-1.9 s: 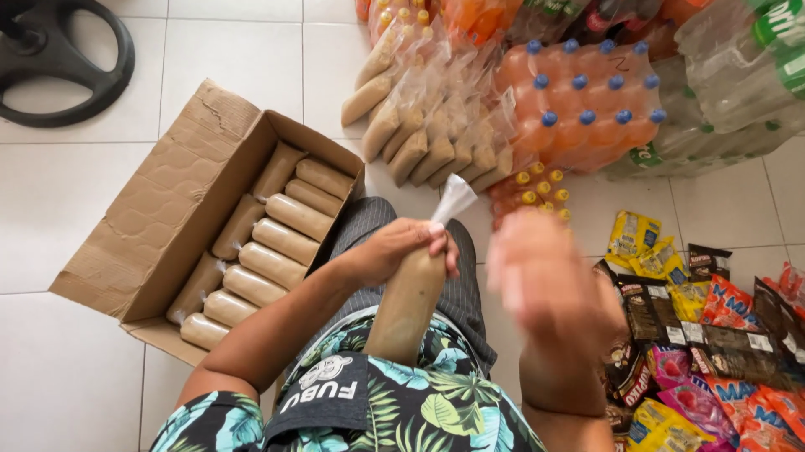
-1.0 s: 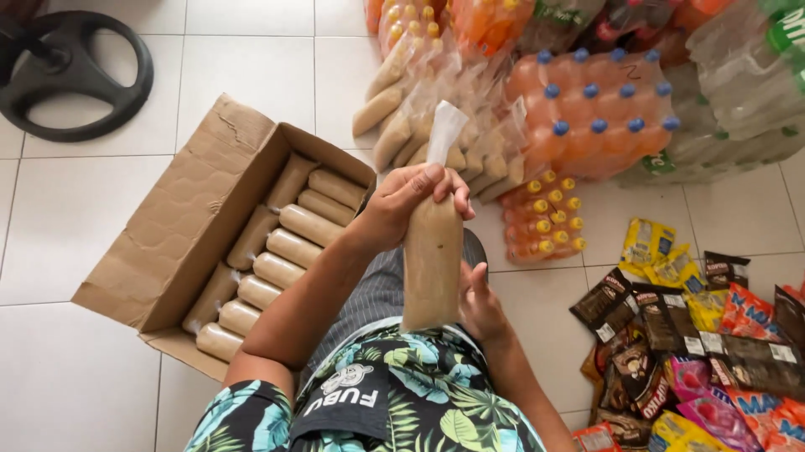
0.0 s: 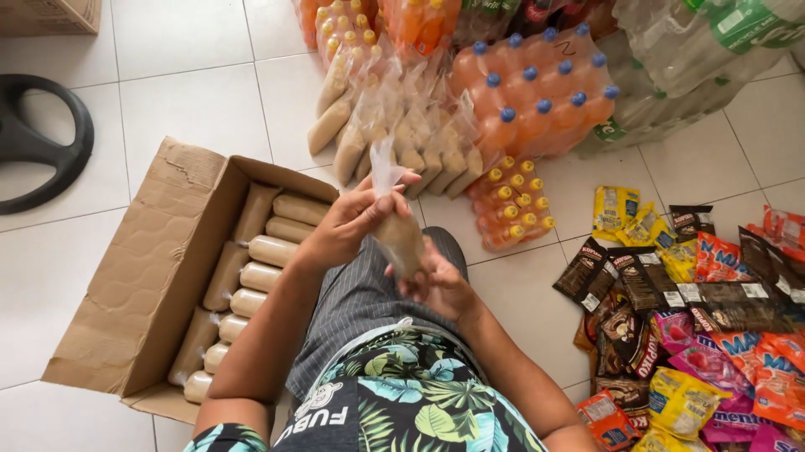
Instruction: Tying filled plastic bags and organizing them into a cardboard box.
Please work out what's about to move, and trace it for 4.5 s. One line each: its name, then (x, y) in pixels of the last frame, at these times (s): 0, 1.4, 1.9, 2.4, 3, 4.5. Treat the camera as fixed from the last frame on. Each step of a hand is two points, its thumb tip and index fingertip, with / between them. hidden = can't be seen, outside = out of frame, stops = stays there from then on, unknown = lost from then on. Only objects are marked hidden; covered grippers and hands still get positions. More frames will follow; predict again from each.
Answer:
clear plastic bag of brown sugar: (399, 236) (379, 246) (364, 294) (379, 314) (375, 302) (390, 307)
left hand: (389, 205)/(400, 225) (358, 200)/(367, 219) (434, 295)/(435, 287) (420, 287)/(406, 303) (419, 276)/(421, 286) (420, 266)/(418, 295)
right hand: (424, 271)/(401, 249) (424, 281)/(439, 255) (417, 309)/(406, 268) (442, 284)/(429, 268) (409, 251)/(417, 262) (431, 274)/(428, 265)

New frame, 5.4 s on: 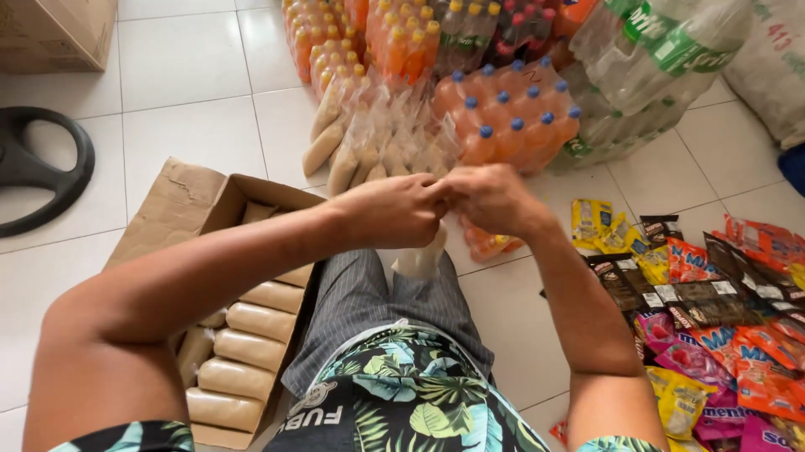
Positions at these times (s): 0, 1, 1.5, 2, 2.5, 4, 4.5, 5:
clear plastic bag of brown sugar: (421, 255) (393, 248) (392, 238) (394, 239) (395, 231) stops
left hand: (418, 223)/(420, 216) (397, 246)/(393, 247) (393, 239)/(393, 243) (392, 246)/(388, 250) (392, 235)/(390, 239) (387, 230)/(388, 226) (388, 226)/(386, 223) (387, 227)/(386, 238)
right hand: (447, 198)/(448, 193) (399, 243)/(398, 248) (395, 235)/(398, 235) (401, 229)/(396, 227) (392, 222)/(388, 206) (395, 224)/(393, 222) stops

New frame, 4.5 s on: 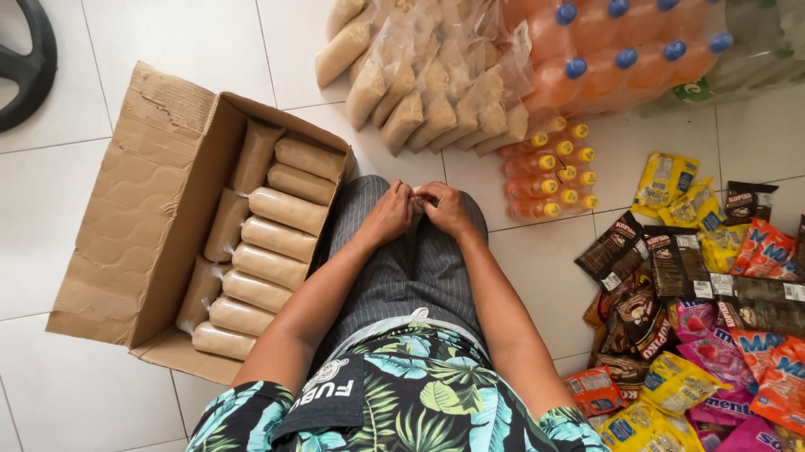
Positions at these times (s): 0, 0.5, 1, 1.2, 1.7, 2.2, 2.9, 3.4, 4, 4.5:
clear plastic bag of brown sugar: (416, 203) (414, 200) (415, 197) (413, 196) (416, 199) (436, 303) (411, 287) (313, 268) (245, 153) (267, 158)
left hand: (412, 201)/(410, 196) (411, 195)/(407, 204) (414, 195)/(411, 203) (414, 197)/(409, 205) (383, 195)/(378, 194) (444, 331)/(431, 267) (423, 332)/(406, 294) (337, 309)/(315, 247) (215, 130)/(210, 129) (245, 144)/(236, 152)
right hand: (418, 200)/(416, 192) (418, 201)/(415, 193) (418, 203)/(411, 194) (419, 204)/(411, 197) (406, 212)/(420, 184) (475, 283)/(461, 219) (453, 316)/(424, 249) (373, 290)/(362, 247) (280, 154)/(287, 136) (296, 169)/(296, 140)

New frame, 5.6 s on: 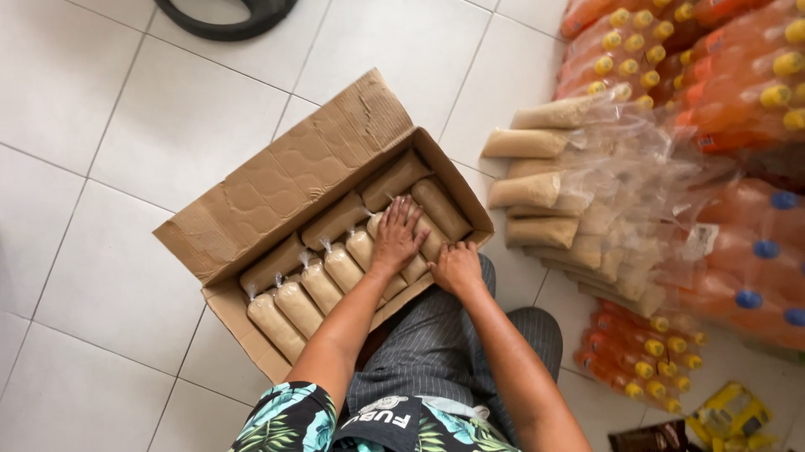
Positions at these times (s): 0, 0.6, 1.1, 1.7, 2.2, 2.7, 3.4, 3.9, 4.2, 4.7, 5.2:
clear plastic bag of brown sugar: (543, 231) (543, 231) (543, 231) (536, 221) (542, 263) (531, 291) (515, 300) (518, 301) (516, 299) (512, 293) (536, 338)
left hand: (429, 230)/(420, 206) (427, 226)/(416, 202) (495, 299)/(489, 292) (529, 322)/(524, 314) (557, 283)/(580, 280) (551, 322)/(547, 322) (532, 333)/(553, 329) (538, 337)/(558, 333) (540, 338)/(560, 336) (529, 338)/(551, 331) outside/(628, 442)
right hand: (428, 264)/(446, 245) (430, 269)/(444, 262) (536, 301)/(544, 304) (582, 239)/(596, 232) (588, 293)/(585, 293) (585, 363)/(581, 364) (560, 352)/(559, 351) (556, 354)/(563, 356) (550, 350)/(557, 352) (513, 334)/(535, 314) outside

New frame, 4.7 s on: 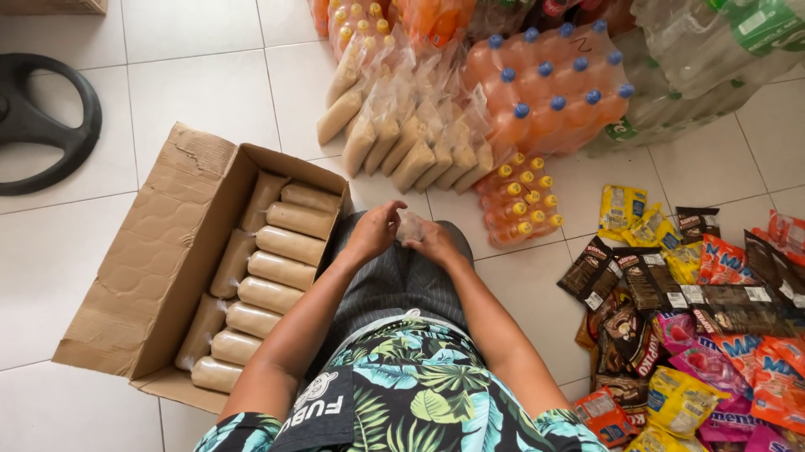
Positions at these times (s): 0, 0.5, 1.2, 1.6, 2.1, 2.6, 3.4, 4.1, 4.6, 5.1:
clear plastic bag of brown sugar: (409, 230) (409, 232) (453, 337) (458, 349) (426, 283) (400, 252) (395, 228) (397, 228) (400, 241) (407, 258)
left hand: (394, 222)/(403, 206) (411, 261)/(436, 206) (469, 325)/(494, 310) (493, 307)/(492, 327) (419, 182)/(420, 214) (390, 165)/(388, 191) (367, 144)/(373, 168) (370, 148)/(382, 174) (375, 171)/(385, 196) (409, 189)/(414, 216)
right hand: (406, 244)/(412, 219) (442, 237)/(433, 229) (475, 312)/(464, 280) (480, 281)/(464, 241) (484, 191)/(429, 168) (422, 285)/(374, 260) (413, 286)/(395, 266) (414, 275)/(407, 239) (422, 296)/(398, 260) (416, 309)/(400, 267)

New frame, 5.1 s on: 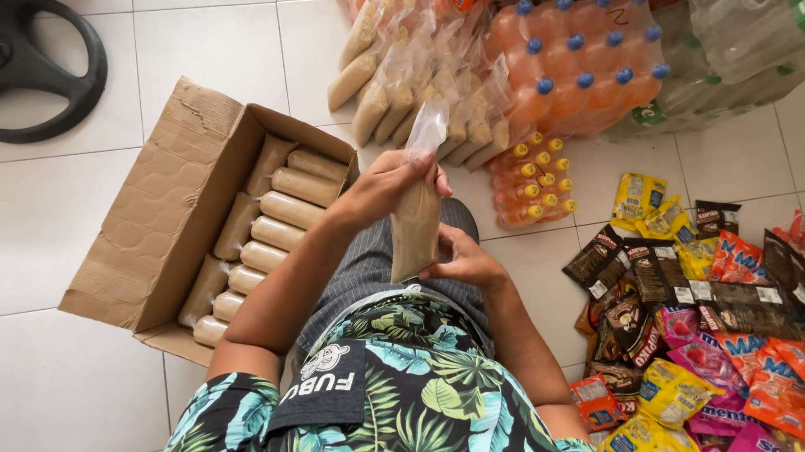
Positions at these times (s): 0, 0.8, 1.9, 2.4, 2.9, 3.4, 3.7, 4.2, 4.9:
clear plastic bag of brown sugar: (416, 226) (428, 253) (464, 210) (423, 166) (419, 201) (423, 191) (433, 196) (442, 253) (469, 374)
left hand: (424, 152)/(428, 182) (443, 241)/(446, 250) (476, 200)/(475, 209) (426, 156)/(431, 163) (423, 200)/(425, 200) (422, 187)/(428, 196) (436, 176)/(443, 191) (456, 243)/(465, 245) (495, 338)/(497, 337)
right hand: (422, 278)/(408, 234) (476, 277)/(436, 195) (505, 175)/(455, 185) (486, 215)/(480, 220) (444, 232)/(449, 237) (435, 232)/(441, 236) (474, 181)/(463, 178) (468, 215)/(465, 227) (546, 271)/(510, 265)

